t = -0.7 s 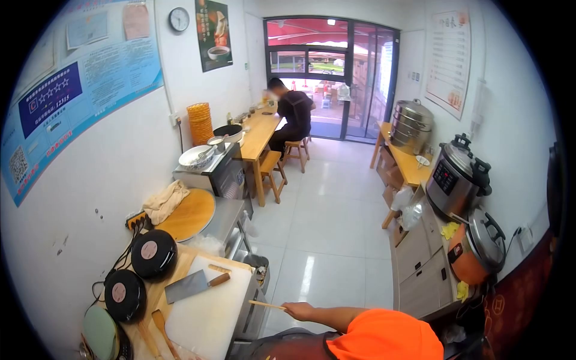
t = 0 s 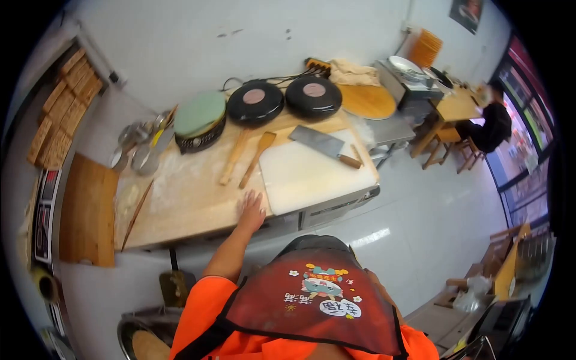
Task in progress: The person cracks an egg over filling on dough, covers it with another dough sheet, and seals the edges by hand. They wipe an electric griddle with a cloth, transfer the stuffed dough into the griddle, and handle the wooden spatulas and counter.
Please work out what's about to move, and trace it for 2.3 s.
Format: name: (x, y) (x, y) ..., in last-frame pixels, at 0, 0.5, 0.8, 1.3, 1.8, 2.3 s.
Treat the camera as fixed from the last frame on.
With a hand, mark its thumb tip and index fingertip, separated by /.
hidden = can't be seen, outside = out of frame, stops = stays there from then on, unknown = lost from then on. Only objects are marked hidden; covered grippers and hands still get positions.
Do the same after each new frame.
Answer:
thin light wooden spatula: (353, 242) (351, 256) (333, 250) (315, 195) (298, 174) (298, 174)
left hand: (263, 210)/(260, 194) (226, 184)/(224, 174) (227, 185)/(226, 173) (229, 177)/(231, 172) (187, 252)/(185, 251) (142, 296)/(139, 298)
right hand: (360, 272)/(361, 273) (356, 270)/(359, 272) (338, 267)/(338, 266) (317, 216)/(324, 208) (281, 198)/(276, 191) (222, 236)/(221, 234)

